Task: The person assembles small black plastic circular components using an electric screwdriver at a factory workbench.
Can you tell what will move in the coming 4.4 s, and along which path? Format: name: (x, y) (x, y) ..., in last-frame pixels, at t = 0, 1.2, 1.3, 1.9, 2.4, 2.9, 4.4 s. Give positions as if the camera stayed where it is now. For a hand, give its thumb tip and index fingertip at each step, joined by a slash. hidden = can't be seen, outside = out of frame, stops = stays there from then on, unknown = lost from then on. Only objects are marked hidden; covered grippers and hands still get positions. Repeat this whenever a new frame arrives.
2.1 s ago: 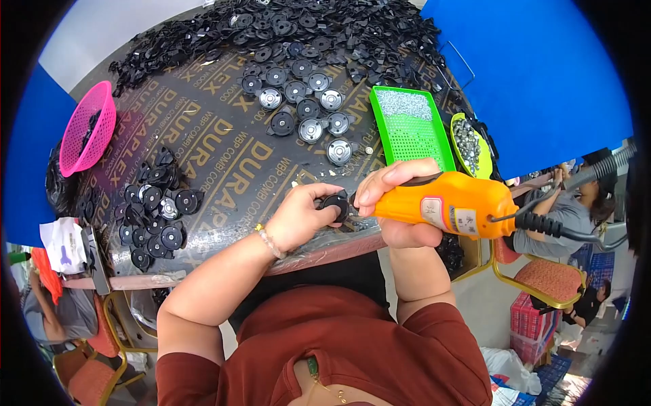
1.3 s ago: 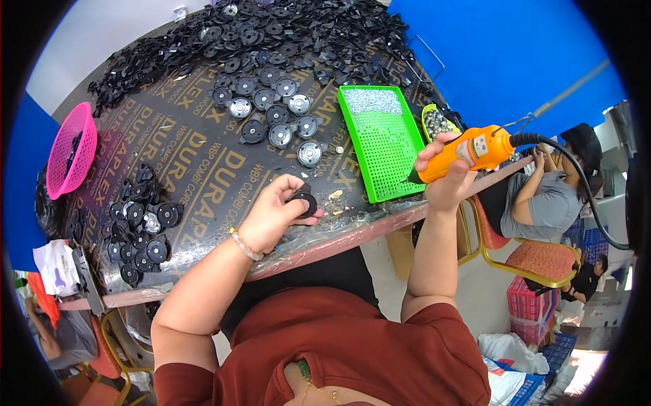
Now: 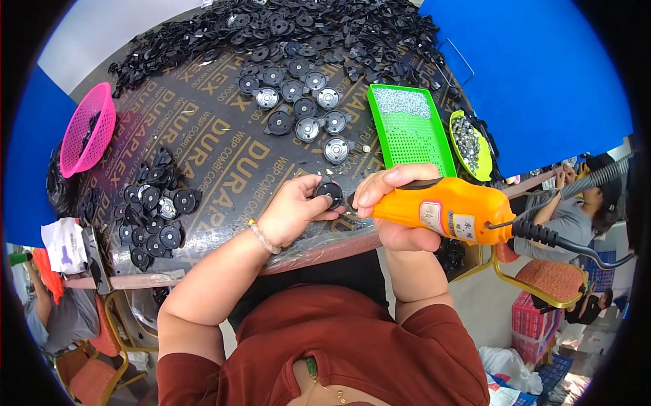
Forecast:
orange electric screwdriver: (437, 209) (485, 197) (484, 196) (503, 189) (497, 168) stops
black plastic disc component: (249, 83) (249, 83) (249, 83) (227, 84) (302, 176) (316, 193) (322, 204)
left hand: (332, 199)/(337, 194) (151, 160)/(142, 150) (153, 151)/(145, 138) (223, 86)/(221, 78) (305, 174)/(310, 154) (322, 194)/(326, 177) (327, 207)/(325, 190)
right hand: (439, 256)/(392, 174) (507, 231)/(467, 168) (507, 231)/(467, 167) (512, 218)/(484, 158) (496, 183)/(478, 146) (497, 184)/(478, 147) (496, 196)/(467, 141)

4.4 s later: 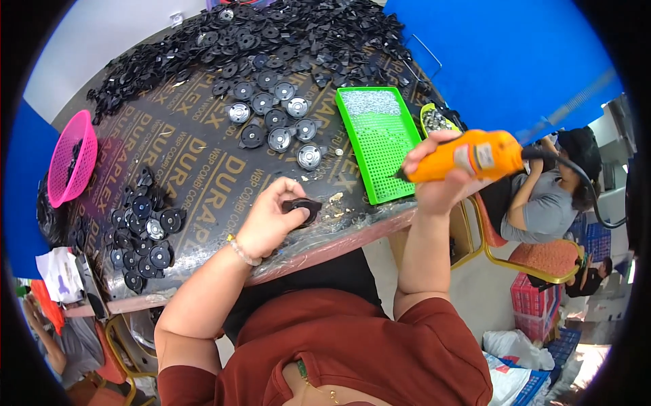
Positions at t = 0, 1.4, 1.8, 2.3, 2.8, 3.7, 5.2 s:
orange electric screwdriver: (464, 158) (403, 207) (407, 185) (473, 158) (473, 160) (409, 194) (455, 191)
black plastic disc component: (302, 210) (305, 211) (306, 214) (296, 201) (299, 204) (306, 208) (126, 235)
left hand: (307, 213)/(303, 197) (311, 210)/(318, 195) (313, 214)/(323, 201) (303, 199)/(303, 173) (301, 200)/(297, 187) (308, 208)/(310, 191) (123, 180)/(118, 162)
right hand: (468, 182)/(436, 133) (398, 244)/(346, 182) (403, 208)/(355, 167) (473, 171)/(457, 139) (473, 173)/(456, 141) (422, 236)/(363, 170) (480, 224)/(433, 162)

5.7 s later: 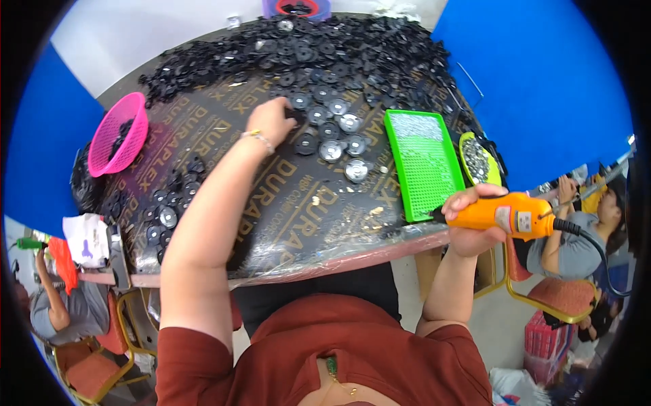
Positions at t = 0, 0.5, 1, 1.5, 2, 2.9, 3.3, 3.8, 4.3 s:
orange electric screwdriver: (495, 215) (502, 182) (504, 183) (469, 224) (427, 210) (498, 177) (514, 207) (434, 207) (437, 204)
black disc component with shiny face: (293, 115) (328, 188) (339, 210) (345, 217) stops
left hand: (291, 122)/(288, 108) (325, 194)/(333, 173) (338, 212)/(344, 196) (347, 218)/(352, 209) (349, 220)/(353, 213) (344, 221)/(337, 204) (344, 217)/(350, 199) (347, 219)/(350, 199) (350, 219)/(351, 190)
right hand: (505, 244)/(481, 184) (500, 194)/(489, 163) (503, 195)/(492, 164) (472, 272)/(436, 192) (421, 243)/(379, 188) (498, 189)/(485, 160) (521, 236)/(501, 174) (426, 251)/(384, 179) (441, 248)/(396, 175)

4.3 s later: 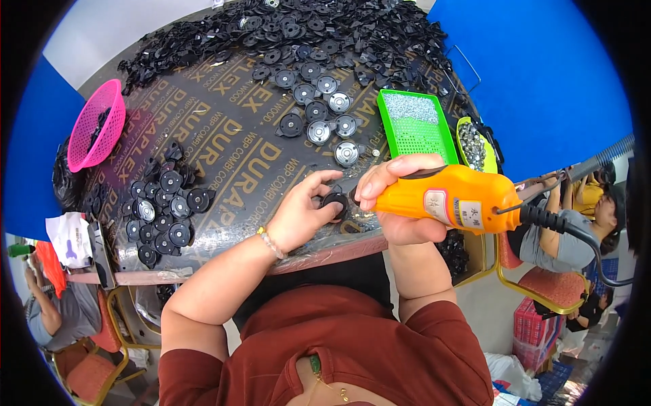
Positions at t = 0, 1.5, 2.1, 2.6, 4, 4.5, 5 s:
orange electric screwdriver: (442, 198) (438, 200) (441, 207) (425, 213) (503, 219) (437, 207) (462, 205)
left hand: (340, 208)/(341, 175) (338, 202)/(346, 186) (338, 204)/(347, 188) (339, 205)/(347, 187) (332, 202)/(336, 185) (337, 204)/(340, 188) (324, 208)/(330, 192)
right hand: (446, 248)/(396, 164) (446, 246)/(396, 169) (442, 259)/(399, 174) (405, 252)/(368, 183) (513, 268)/(487, 182) (430, 244)/(386, 176) (487, 245)/(437, 172)

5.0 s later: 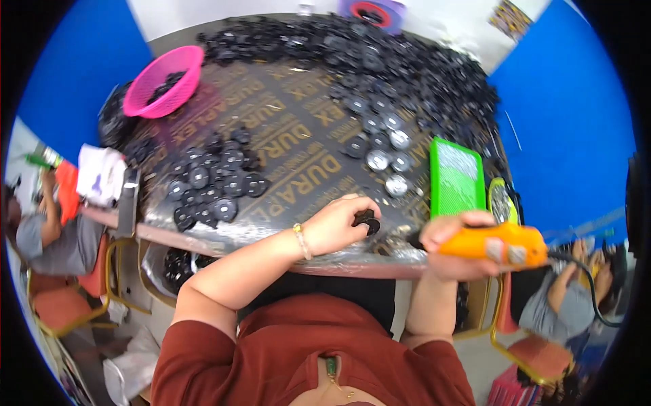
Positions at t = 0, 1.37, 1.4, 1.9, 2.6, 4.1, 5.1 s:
orange electric screwdriver: (486, 245) (502, 258) (503, 259) (530, 231) (525, 218) (465, 214) (527, 214)
black plastic disc component: (351, 89) (349, 95) (347, 96) (375, 194) (366, 205) (370, 205) (372, 217)
left hand: (364, 225)/(373, 213) (352, 108)/(346, 95) (350, 107)/(343, 94) (376, 194)/(377, 180) (367, 207)/(371, 193) (375, 208)/(378, 202) (373, 216)/(375, 210)
right hand: (499, 282)/(472, 214) (508, 285)/(494, 230) (508, 287)/(495, 231) (532, 240)/(526, 210) (523, 222)/(516, 200) (440, 236)/(414, 193) (531, 220)/(519, 197)

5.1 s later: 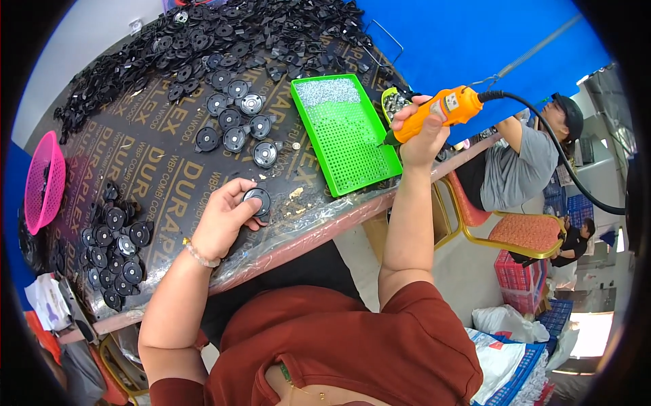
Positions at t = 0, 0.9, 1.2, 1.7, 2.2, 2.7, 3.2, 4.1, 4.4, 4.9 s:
orange electric screwdriver: (435, 116) (382, 170) (343, 159) (342, 159) (341, 174) (427, 107) (425, 109) (359, 165) (356, 167) (350, 177)
black plastic disc component: (256, 202) (261, 202) (261, 199) (263, 199) (263, 202) (265, 200) (254, 199) (267, 194) stops
left hand: (258, 201)/(260, 192) (265, 201)/(266, 190) (266, 199)/(269, 194) (267, 198)/(269, 195) (268, 202)/(271, 197) (268, 207)/(268, 193) (259, 202)/(260, 188) (267, 198)/(268, 184) (268, 201)/(269, 186) (270, 205)/(273, 190)
right hand: (442, 121)/(418, 101) (417, 221)/(332, 142) (376, 216)/(298, 139) (383, 215)/(303, 137) (351, 224)/(287, 165) (428, 114)/(406, 90) (427, 115)/(408, 94) (399, 212)/(319, 141) (392, 213)/(317, 143) (387, 221)/(305, 163)

